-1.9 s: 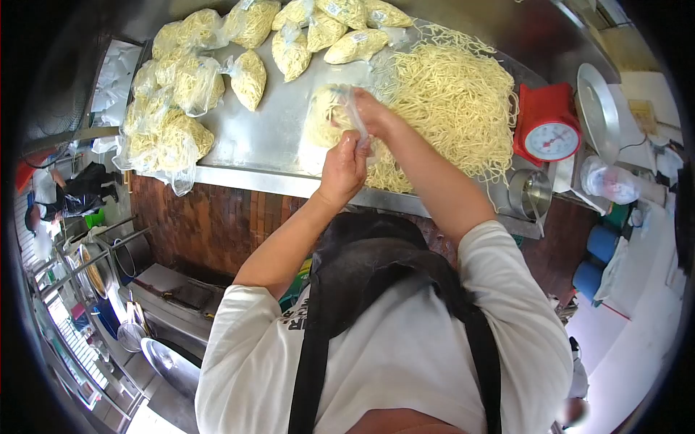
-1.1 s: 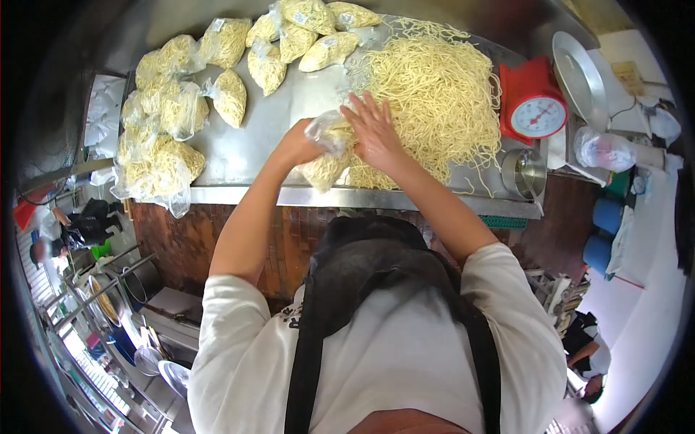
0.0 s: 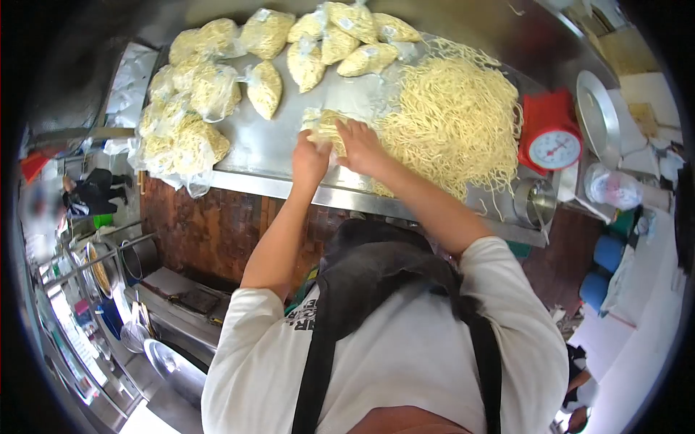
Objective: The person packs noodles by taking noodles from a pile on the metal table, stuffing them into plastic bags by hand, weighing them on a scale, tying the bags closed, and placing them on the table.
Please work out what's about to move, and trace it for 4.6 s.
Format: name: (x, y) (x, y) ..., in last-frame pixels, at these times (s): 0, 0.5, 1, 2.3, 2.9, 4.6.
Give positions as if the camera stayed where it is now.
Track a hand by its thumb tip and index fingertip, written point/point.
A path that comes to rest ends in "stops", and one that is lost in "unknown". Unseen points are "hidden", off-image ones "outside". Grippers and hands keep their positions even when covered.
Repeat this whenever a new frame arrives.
clear plastic bag of noodles: (325, 130) (335, 146) (346, 153) (631, 161) (643, 180) hidden
left hand: (327, 141)/(311, 136) (310, 132)/(315, 135) (308, 116)/(314, 123) (637, 137)/(629, 114) (655, 155)/(648, 150) unknown
right hand: (345, 150)/(344, 120) (342, 138)/(335, 125) (403, 138)/(397, 129) (585, 262)/(587, 253) (588, 261)/(590, 253) unknown

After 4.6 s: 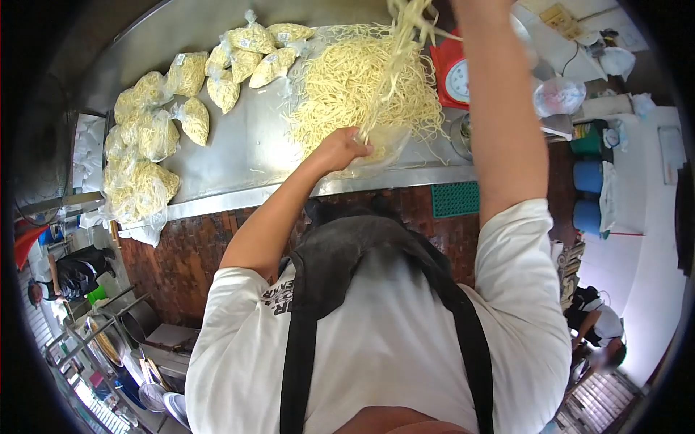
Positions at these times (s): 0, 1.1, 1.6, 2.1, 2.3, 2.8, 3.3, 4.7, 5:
clear plastic bag of noodles: hidden (355, 161) (354, 156) (357, 152) (349, 150) (358, 138) (546, 23) (390, 105) (312, 124)
handful of yellow noodles: hidden (370, 22) (353, 135) hidden hidden hidden hidden hidden hidden

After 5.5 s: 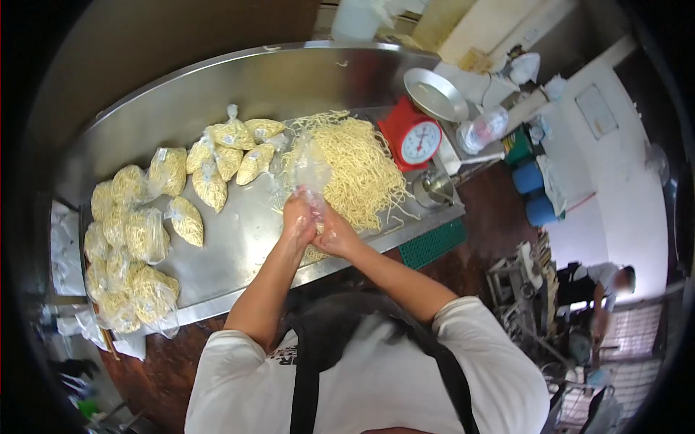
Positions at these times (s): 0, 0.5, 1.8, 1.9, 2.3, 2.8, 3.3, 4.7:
clear plastic bag of noodles: (311, 190) (314, 174) (309, 254) (306, 259) (307, 258) (309, 260) (257, 183) (257, 183)
left hand: (305, 188)/(311, 185) (335, 226)/(299, 196) (302, 248)/(306, 241) (300, 248)/(304, 240) (300, 242)/(295, 227) (310, 238)/(310, 233) (296, 167)/(275, 150) (362, 233)/(354, 228)
right hand: (313, 233)/(313, 196) (312, 170)/(304, 179) (309, 235)/(306, 227) (309, 242)/(304, 233) (307, 244)/(302, 234) (309, 233)/(314, 233) (487, 141)/(491, 136) (534, 124)/(529, 116)

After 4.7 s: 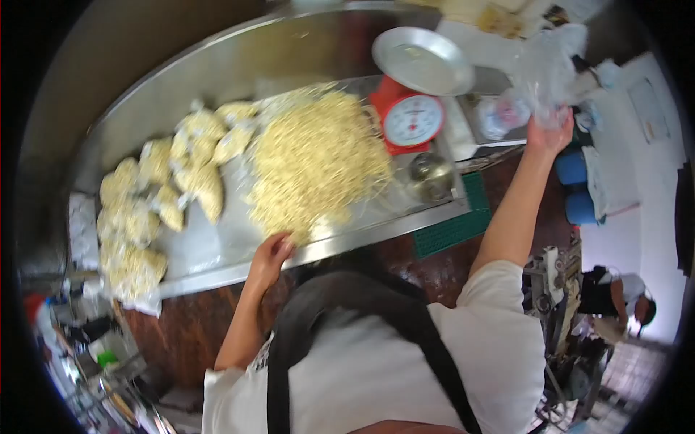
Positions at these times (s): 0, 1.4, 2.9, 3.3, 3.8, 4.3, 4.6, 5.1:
clear plastic bag of noodles: (546, 71) (231, 254) (227, 208) (235, 225) (212, 233) (177, 236) (225, 227) (225, 229)
left hand: (290, 242)/(290, 233) (198, 250)/(201, 244) (246, 223)/(245, 219) (245, 221)/(241, 206) (201, 231)/(200, 221) (164, 242)/(164, 227) (225, 235)/(224, 218) (245, 231)/(242, 227)
right hand: (564, 110)/(557, 96) (273, 120)/(273, 105) (231, 203)/(229, 200) (259, 215)/(255, 208) (272, 179)/(273, 173) (319, 128)/(320, 120) (307, 132)/(305, 127) (236, 215)/(239, 218)

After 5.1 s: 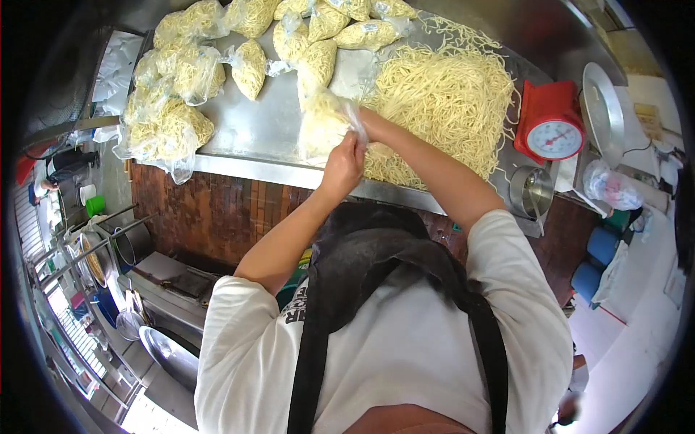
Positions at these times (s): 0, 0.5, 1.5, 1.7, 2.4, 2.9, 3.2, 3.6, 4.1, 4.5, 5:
clear plastic bag of noodles: (327, 128) (348, 134) (320, 127) (331, 124) (339, 123) (354, 125) (360, 139) (663, 167) (634, 160) (629, 164) (651, 230)
left hand: (362, 147)/(359, 141) (360, 132)/(370, 113) (308, 127)/(314, 103) (311, 134)/(318, 111) (341, 118)/(344, 111) (334, 109)/(337, 107) (314, 122)/(316, 114) unknown
right hand: (343, 116)/(342, 120) (408, 143)/(395, 122) (503, 70)/(503, 61) (467, 80)/(462, 61) (342, 112)/(338, 102) (375, 99)/(379, 89) (416, 125)/(411, 120) unknown

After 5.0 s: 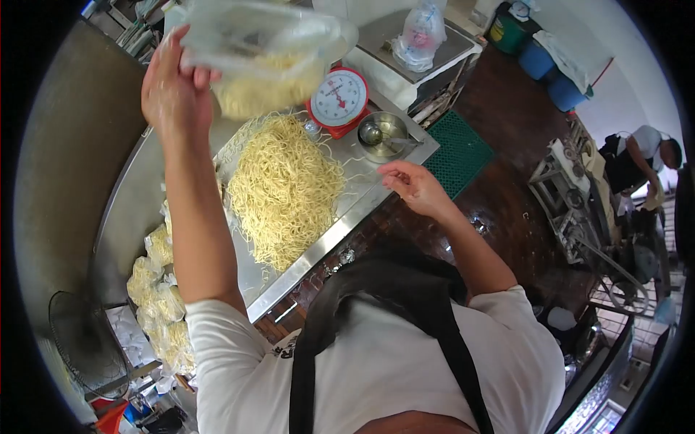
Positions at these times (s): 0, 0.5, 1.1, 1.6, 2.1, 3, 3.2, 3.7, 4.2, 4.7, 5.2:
clear plastic bag of noodles: (269, 65) (266, 257) (259, 276) (265, 275) (269, 275) (277, 267) (268, 268) (251, 267) (247, 266) (250, 275) (251, 271)
handful of yellow noodles: hidden hidden hidden hidden hidden (136, 203) (150, 153) hidden hidden hidden hidden
left hand: (177, 44)/(195, 32) (231, 258)/(239, 250) (223, 277)/(232, 269) (228, 276)/(237, 268) (235, 280)/(243, 271) (263, 272)/(261, 267) (251, 274)/(253, 267) (215, 274)/(218, 262) (217, 279)/(222, 274) (217, 279)/(228, 277) (225, 277)/(229, 277)
right hand: (389, 179)/(383, 173) (267, 268)/(269, 265) (260, 269)/(255, 267) (271, 276)/(268, 264) (286, 265)/(282, 257) unknown

